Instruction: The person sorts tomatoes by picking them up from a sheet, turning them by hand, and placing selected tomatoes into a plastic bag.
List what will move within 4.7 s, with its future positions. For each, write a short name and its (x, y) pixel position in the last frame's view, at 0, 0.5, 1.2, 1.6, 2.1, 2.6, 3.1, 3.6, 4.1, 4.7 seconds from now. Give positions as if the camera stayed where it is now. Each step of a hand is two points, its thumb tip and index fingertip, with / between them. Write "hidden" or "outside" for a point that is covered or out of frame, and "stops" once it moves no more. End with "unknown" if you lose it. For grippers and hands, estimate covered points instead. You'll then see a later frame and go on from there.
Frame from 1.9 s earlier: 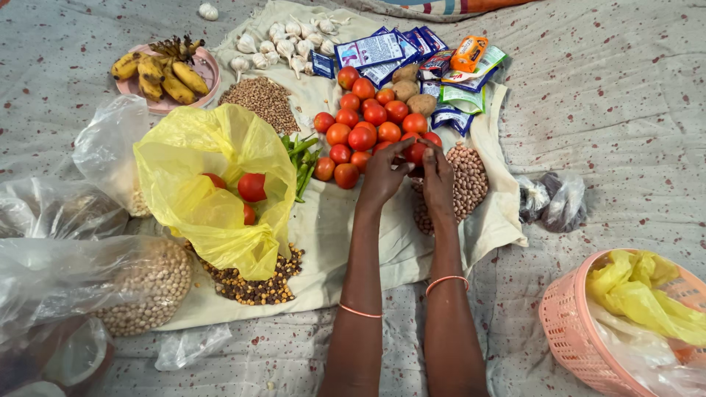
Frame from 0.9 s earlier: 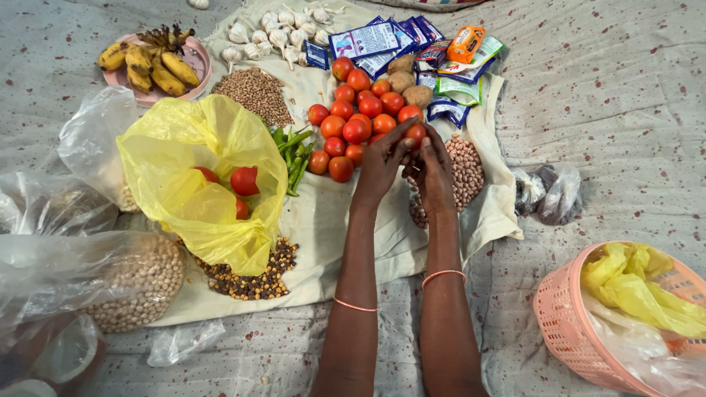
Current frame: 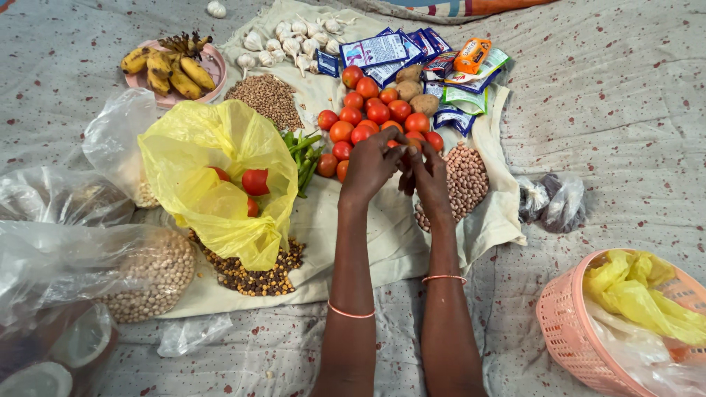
yellow plastic bag: (218, 182) (218, 182) (217, 161) (208, 162) (196, 172) stops
red tomato: (411, 149) (372, 185) (243, 186) hidden hidden hidden hidden hidden hidden hidden
orange-red tomato: (345, 171) (345, 171) (345, 171) (345, 171) (345, 171) (345, 171) (338, 173) (366, 162) stops
left hand: (405, 148)/(406, 143) (364, 164)/(372, 165) (218, 170)/(216, 148) (219, 160)/(215, 133) (288, 127)/(285, 113) (351, 127)/(353, 121) (328, 148)/(330, 143) (367, 180)/(377, 147) (370, 154)/(374, 142) (373, 181)/(382, 146)
right hand: (412, 145)/(403, 145) (381, 161)/(352, 160) (243, 169)/(246, 134) (240, 172)/(229, 144) (299, 155)/(285, 144) (373, 137)/(362, 129) (338, 184)/(338, 162) (390, 149)/(374, 150) (384, 146)/(359, 158) (392, 146)/(369, 155)

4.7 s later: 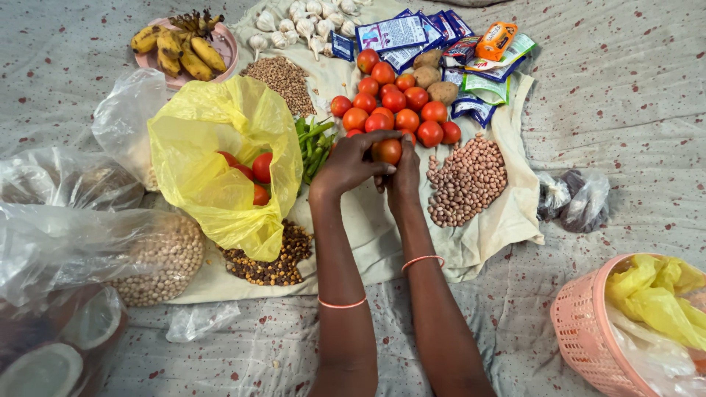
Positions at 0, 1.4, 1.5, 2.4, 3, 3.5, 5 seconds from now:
yellow plastic bag: (225, 163) (225, 163) (225, 163) (225, 163) (225, 163) (225, 163) (204, 166)
small orange-red tomato: (337, 154) (337, 154) (337, 154) (358, 144) (384, 131) (380, 123) hidden
left hand: (390, 172)/(401, 135) (320, 97)/(328, 75) (346, 101)/(353, 84) (354, 142)/(364, 125) (393, 133)/(397, 122) (375, 109)/(380, 102) (210, 97)/(202, 80)
right hand: (411, 136)/(387, 145) (349, 110)/(338, 100) (357, 113)/(348, 110) (371, 137)/(364, 134) (405, 123)/(385, 130) (396, 115)/(381, 116) (252, 142)/(242, 114)

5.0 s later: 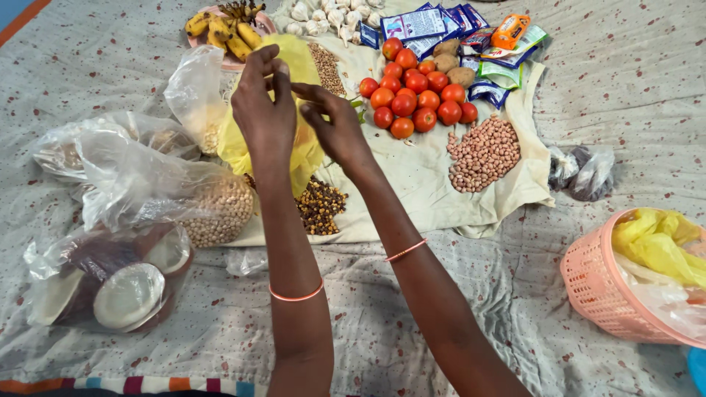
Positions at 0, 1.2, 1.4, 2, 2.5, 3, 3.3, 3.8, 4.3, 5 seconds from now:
yellow plastic bag: (276, 119) (277, 122) (277, 122) (277, 122) (277, 122) (277, 122) (277, 122) (277, 122) (260, 133) (265, 136)
red tomato: (425, 119) (427, 122) (428, 120) (435, 116) (405, 109) (409, 98) (402, 94) (300, 106) (265, 137) (287, 122)
left hand: (279, 66)/(273, 52) (411, 110)/(418, 108) (409, 112)/(415, 111) (443, 126)/(447, 100) (393, 85)/(404, 83) (393, 79)/(400, 73) (393, 72)/(400, 62) (272, 74)/(263, 55) (239, 135)/(238, 127) (239, 151)/(238, 117)
right hand: (303, 110)/(295, 87) (420, 137)/(429, 112) (421, 144)/(426, 114) (455, 112)/(429, 114) (420, 100)/(399, 101) (391, 104)/(406, 80) (386, 90)/(397, 64) (313, 101)/(297, 86) (261, 153)/(250, 124) (291, 144)/(293, 99)

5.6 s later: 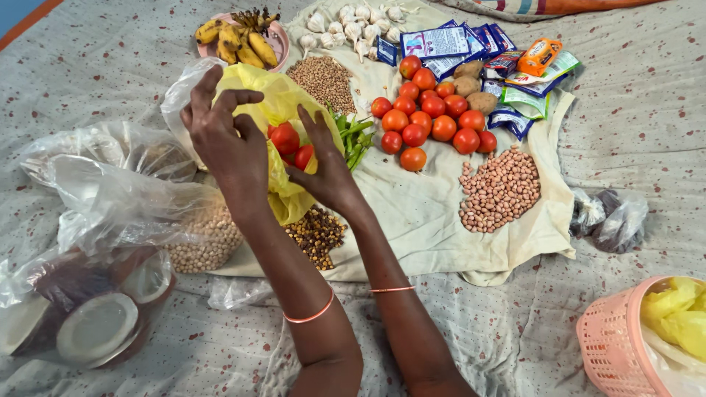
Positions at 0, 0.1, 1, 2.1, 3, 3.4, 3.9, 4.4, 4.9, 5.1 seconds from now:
yellow plastic bag: (274, 141) (280, 140) (298, 141) (298, 141) (298, 141) (298, 141) (298, 141) (298, 141) (264, 152) (264, 158)
orange tomato: (413, 159) (413, 159) (418, 155) (447, 138) (397, 130) (407, 121) (417, 132) (341, 136) (278, 184) (270, 187)
left hand: (236, 126)/(254, 102) (245, 115)/(263, 94) (409, 128)/(411, 120) (454, 150)/(459, 124) (373, 98)/(394, 113) (393, 98)/(406, 108) (411, 106)/(414, 77) (322, 76)/(322, 57) (209, 138)/(205, 123) (212, 148)/(206, 131)
right hand: (285, 173)/(301, 107) (296, 153)/(305, 112) (419, 154)/(431, 146) (465, 127)/(441, 141) (420, 122)/(403, 153) (404, 131)/(406, 150) (425, 111)/(413, 116) (332, 145)/(327, 118) (278, 196)/(258, 176) (272, 199)/(264, 181)

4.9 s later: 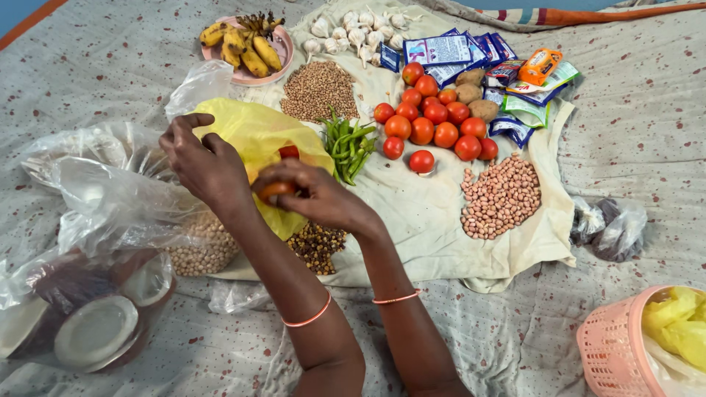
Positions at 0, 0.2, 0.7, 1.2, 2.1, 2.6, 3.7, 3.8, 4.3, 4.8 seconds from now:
yellow plastic bag: (263, 157) (262, 163) (268, 153) (284, 147) stops
orange tomato: (276, 189) (267, 192) (269, 159) (276, 151) stops
red tomato: (421, 162) (421, 162) (421, 162) (421, 162) (439, 154) (443, 152) (452, 151) (453, 153) (428, 136) (423, 127)
left hand: (209, 142)/(205, 127) (212, 152)/(205, 135) (231, 141)/(225, 111) (233, 100)/(217, 78) (432, 125)/(436, 109) (439, 138)/(444, 128) (455, 167)/(471, 135) (455, 167)/(470, 140) (425, 117)/(428, 118) (426, 118)/(419, 106)
right hand: (276, 201)/(257, 181) (270, 203)/(263, 185) (288, 170)/(293, 125) (338, 137)/(338, 109) (410, 154)/(417, 150) (437, 151)/(441, 142) (472, 143)/(453, 147) (474, 143)/(453, 149) (444, 132)/(428, 128) (410, 137)/(420, 108)

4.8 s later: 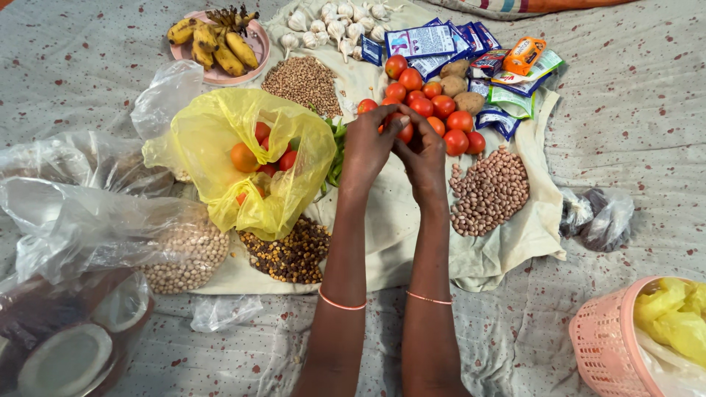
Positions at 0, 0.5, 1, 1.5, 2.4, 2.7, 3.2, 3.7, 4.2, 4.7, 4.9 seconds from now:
red tomato: (400, 128) (367, 144) (288, 181) (291, 160) (274, 175) stops
small red tomato: (375, 148) (375, 148) (375, 148) (375, 148) hidden hidden hidden (409, 150) (401, 138) (393, 135) (402, 140)
left hand: (404, 116)/(396, 104) (362, 122)/(354, 124) (261, 115)/(255, 121) (279, 104)/(276, 107) (388, 124)/(384, 121) (391, 131)/(387, 128) (392, 142)/(391, 131) (408, 166)/(416, 135) (399, 132)/(406, 113) (382, 124)/(388, 132) (399, 136)/(403, 129)
right hand: (388, 137)/(397, 106) (359, 143)/(361, 125) (282, 189)/(281, 169) (282, 171)/(286, 133) (357, 154)/(373, 133) (368, 156)/(379, 142) (402, 142)/(391, 140) (431, 140)/(406, 150) (406, 140)/(396, 135) (385, 139)/(393, 120) (425, 136)/(396, 134)

